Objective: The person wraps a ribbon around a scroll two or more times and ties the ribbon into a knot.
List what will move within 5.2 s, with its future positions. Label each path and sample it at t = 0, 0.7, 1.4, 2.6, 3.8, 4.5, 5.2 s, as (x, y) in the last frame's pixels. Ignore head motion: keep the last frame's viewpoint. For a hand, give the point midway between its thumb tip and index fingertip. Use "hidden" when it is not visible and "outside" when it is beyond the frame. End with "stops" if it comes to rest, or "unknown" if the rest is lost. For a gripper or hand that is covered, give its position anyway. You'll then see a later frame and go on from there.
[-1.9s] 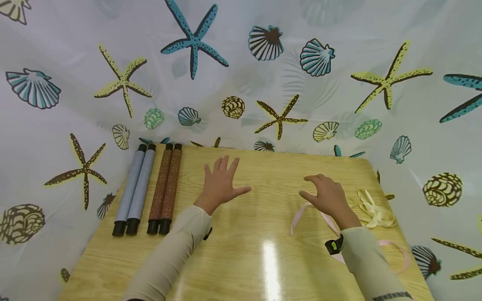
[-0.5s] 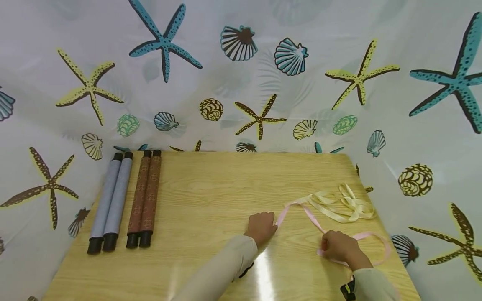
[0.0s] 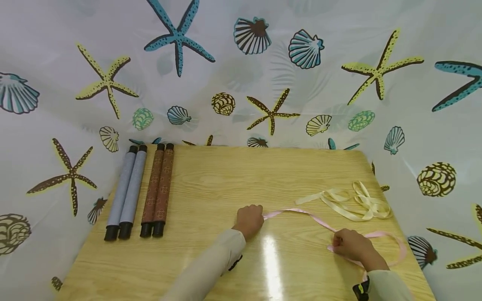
reddish-brown double-roll scroll: (159, 188) (159, 188) (159, 188) (159, 188) (165, 183) (220, 197) (252, 214)
pink satin ribbon: (322, 223) (309, 228) (286, 220) (274, 219) (275, 219) stops
left hand: (259, 214) (229, 205) (200, 200) (182, 197) (174, 192) (221, 203) (251, 222)

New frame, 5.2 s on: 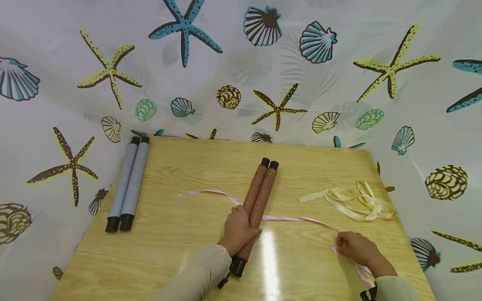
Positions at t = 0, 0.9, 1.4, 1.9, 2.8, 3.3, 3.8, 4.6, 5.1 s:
pink satin ribbon: (282, 218) (283, 219) (284, 219) (287, 219) (300, 239) (291, 231) (280, 217) (277, 220) (278, 220)
left hand: (253, 218) (243, 210) (230, 195) (233, 189) (221, 155) (208, 143) (221, 134) (233, 121) (266, 132)
right hand: (333, 245) (332, 240) (336, 235) (336, 236) (347, 211) (359, 164) (330, 139) (291, 126) (272, 137)

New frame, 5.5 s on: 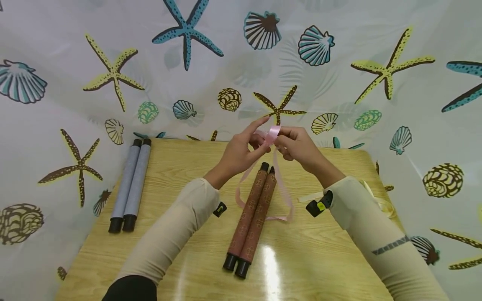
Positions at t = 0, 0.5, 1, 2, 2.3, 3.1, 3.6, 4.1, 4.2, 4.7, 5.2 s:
pink satin ribbon: (279, 217) (279, 215) (279, 215) (267, 156) (265, 163) (259, 201) stops
left hand: (270, 132) (266, 142) (265, 144) (242, 145) (224, 141) (186, 150) (172, 153) (177, 153) (177, 155) (165, 159) unknown
right hand: (270, 139) (271, 146) (271, 147) (293, 162) (306, 172) (339, 223) (350, 229) (307, 218) (306, 219) (321, 228) (301, 218)

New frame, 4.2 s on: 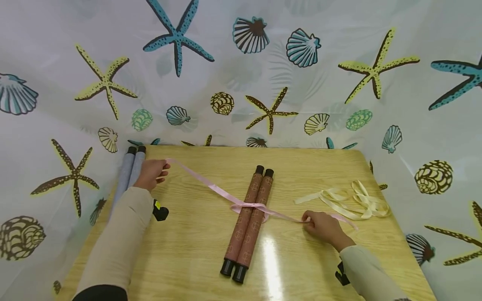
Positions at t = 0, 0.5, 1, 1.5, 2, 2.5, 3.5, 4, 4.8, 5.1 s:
left hand: (171, 160) (160, 166) unknown
right hand: (303, 220) (319, 228) (298, 219) (272, 214) (278, 215) (281, 216) (280, 216) (279, 216) (282, 218) (307, 209)

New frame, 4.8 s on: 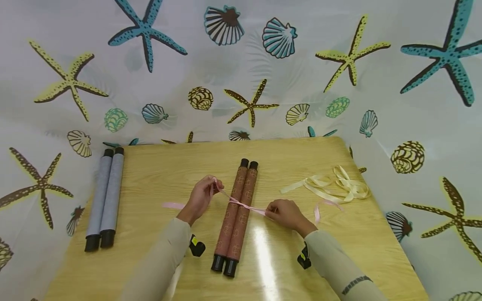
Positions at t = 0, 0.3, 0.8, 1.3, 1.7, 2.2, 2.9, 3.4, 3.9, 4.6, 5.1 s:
left hand: (221, 180) (221, 176) (223, 175) (221, 178) (222, 179) (222, 182) (233, 178) (234, 180) (236, 182) (198, 183) (186, 200)
right hand: (267, 211) (292, 200) (310, 208) (305, 172) (261, 156) (231, 164) (236, 179) (241, 179) (245, 179) (247, 177) (248, 177)

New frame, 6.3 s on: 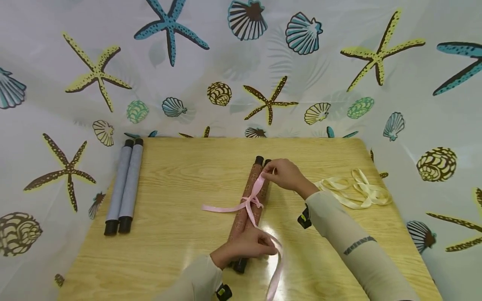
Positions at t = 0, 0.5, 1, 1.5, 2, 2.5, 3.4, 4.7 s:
right hand: (263, 175) (255, 178) (255, 181) (253, 199) (252, 202) (251, 208) (259, 199) (290, 204)

